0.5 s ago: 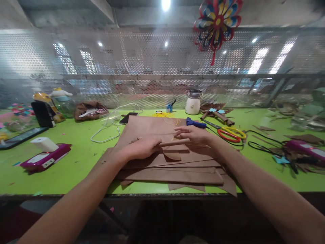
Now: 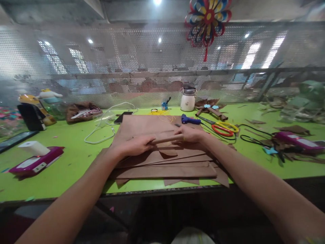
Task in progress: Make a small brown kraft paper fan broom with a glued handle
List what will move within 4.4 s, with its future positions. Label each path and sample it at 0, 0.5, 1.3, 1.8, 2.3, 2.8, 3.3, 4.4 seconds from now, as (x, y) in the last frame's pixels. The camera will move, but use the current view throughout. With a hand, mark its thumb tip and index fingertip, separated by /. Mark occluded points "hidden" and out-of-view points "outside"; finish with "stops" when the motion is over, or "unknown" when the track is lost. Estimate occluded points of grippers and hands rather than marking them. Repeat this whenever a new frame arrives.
brown pleated paper fan broom with yellow string: (153, 141) (152, 139) (154, 140) (154, 141) (155, 141) (153, 144) (149, 145) (152, 149)
right hand: (175, 144)/(176, 145) (177, 141)/(177, 142) (196, 131)/(201, 135) (174, 135)/(169, 135) (169, 146)/(169, 145) (180, 133)/(185, 133) (163, 138)/(164, 139) (169, 138)/(171, 139)

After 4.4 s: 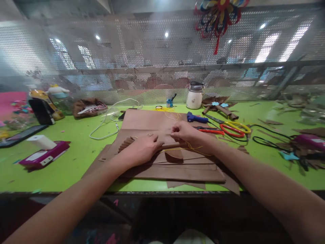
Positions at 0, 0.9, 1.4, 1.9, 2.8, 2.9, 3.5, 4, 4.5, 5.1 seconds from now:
small curled kraft paper piece: (174, 155) (174, 155) (174, 155) (174, 155) (169, 157) (169, 156) (170, 147) (169, 148) (171, 142) (172, 143)
left hand: (161, 148)/(160, 147) (160, 149)/(158, 150) (159, 150)/(157, 151) (161, 149)/(158, 151) (162, 150)/(158, 152) (162, 150)/(158, 152) (161, 151)/(158, 153) (162, 148)/(161, 150) (171, 151)/(170, 151) (173, 152)/(172, 153)
right hand: (174, 136)/(175, 138) (174, 134)/(173, 136) (183, 136)/(179, 132) (179, 148)/(176, 146) (176, 165)/(180, 165) (176, 158)/(180, 164) (174, 142)/(177, 147) (175, 144)/(176, 147) (177, 143)/(176, 145) (176, 153)/(180, 154)

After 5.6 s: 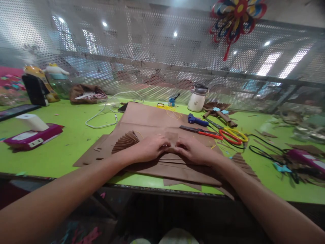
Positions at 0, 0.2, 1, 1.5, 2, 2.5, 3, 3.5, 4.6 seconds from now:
brown pleated paper fan broom with yellow string: (152, 147) (152, 147) (151, 148) (151, 146) (151, 146) (159, 147) (147, 146) (158, 144) (155, 137)
small curled kraft paper piece: (172, 140) (172, 141) (172, 148) (172, 147) (172, 147) (168, 148) (163, 147) (169, 145) (173, 142)
left hand: (173, 150)/(171, 151) (171, 148)/(170, 149) (169, 147)/(164, 153) (168, 148)/(166, 149) (169, 148)/(165, 150) (157, 152)/(157, 146) (138, 147)/(143, 146) (164, 140)/(164, 135) (166, 142)/(164, 145)
right hand: (175, 149)/(177, 152) (175, 148)/(176, 152) (178, 152)/(176, 154) (178, 150)/(176, 151) (177, 149)/(177, 152) (175, 149)/(176, 151) (175, 149)/(178, 151) (175, 147)/(176, 149) (183, 144)/(184, 147)

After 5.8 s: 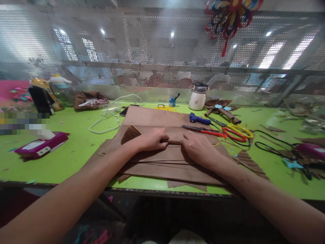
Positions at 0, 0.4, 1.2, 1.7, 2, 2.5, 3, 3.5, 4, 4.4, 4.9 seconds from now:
brown pleated paper fan broom with yellow string: (156, 140) (156, 140) (157, 139) (154, 140) (156, 140) (156, 137) (155, 133) (149, 116) (170, 130) (172, 130) (169, 95)
small curled kraft paper piece: (175, 142) (176, 143) (176, 142) (171, 141) (172, 141) (170, 138) hidden hidden hidden hidden (176, 106)
left hand: (166, 144)/(164, 145) (167, 144)/(166, 145) (168, 144)/(167, 145) (168, 143)/(169, 139) (167, 141)/(165, 141) (169, 137)/(166, 141) (166, 137)/(167, 138) (170, 128)/(173, 130) (171, 133)/(171, 139) (176, 126)/(177, 127) (187, 120)/(189, 118)
right hand: (185, 143)/(185, 145) (186, 146)/(185, 148) (192, 136)/(191, 138) (174, 143)/(175, 146) (174, 141)/(176, 145) (173, 141)/(174, 144) (172, 139)/(170, 139) (176, 131)/(171, 131) (179, 137)/(171, 133) (180, 135)/(175, 136) (188, 120)/(184, 127)

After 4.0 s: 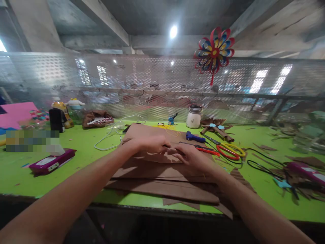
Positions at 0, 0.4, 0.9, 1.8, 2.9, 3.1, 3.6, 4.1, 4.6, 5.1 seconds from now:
brown pleated paper fan broom with yellow string: (168, 148) (169, 149) (167, 120) (172, 128) (171, 130) (165, 130) (166, 128) (169, 131) stops
small curled kraft paper piece: hidden hidden (172, 129) (172, 137) (171, 139) (167, 139) (168, 138) (171, 140) stops
left hand: (169, 152)/(168, 157) (172, 145)/(174, 146) (181, 140)/(184, 138) (177, 148)/(180, 148) (177, 145)/(178, 148) (173, 142)/(176, 145) (175, 143)/(176, 144) (176, 143)/(179, 142) (176, 145)/(179, 143) (177, 146)/(179, 146)
right hand: (175, 155)/(168, 151) (176, 154)/(173, 154) (182, 141)/(179, 146) (183, 149)/(173, 145) (183, 145)/(177, 143) (180, 146)/(178, 146) (172, 153)/(172, 154) (173, 149)/(172, 153) (174, 150)/(172, 151) (173, 152)/(176, 156)

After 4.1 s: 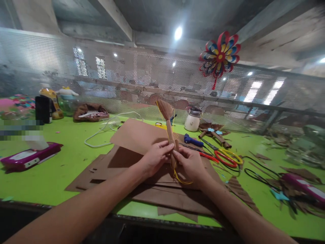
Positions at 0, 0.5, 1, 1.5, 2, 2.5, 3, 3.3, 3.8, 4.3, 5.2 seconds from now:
left hand: (177, 146)/(179, 145) (177, 148)/(180, 146) (177, 149)/(179, 149) (176, 151)/(177, 150) (176, 150)/(175, 150) (175, 149)/(174, 148) (174, 146)/(176, 146) (174, 145)/(178, 146) (173, 145)/(175, 145) (169, 143)/(171, 143) (173, 146)/(175, 144)
right hand: (173, 152)/(172, 156) (174, 153)/(172, 155) (172, 156)/(175, 159) (174, 156)/(174, 164) (173, 158)/(172, 159) (171, 156)/(169, 159) (171, 156)/(172, 160) (172, 155)/(172, 159) (175, 151)/(172, 155) (187, 144)/(185, 146) (179, 151)/(176, 147)

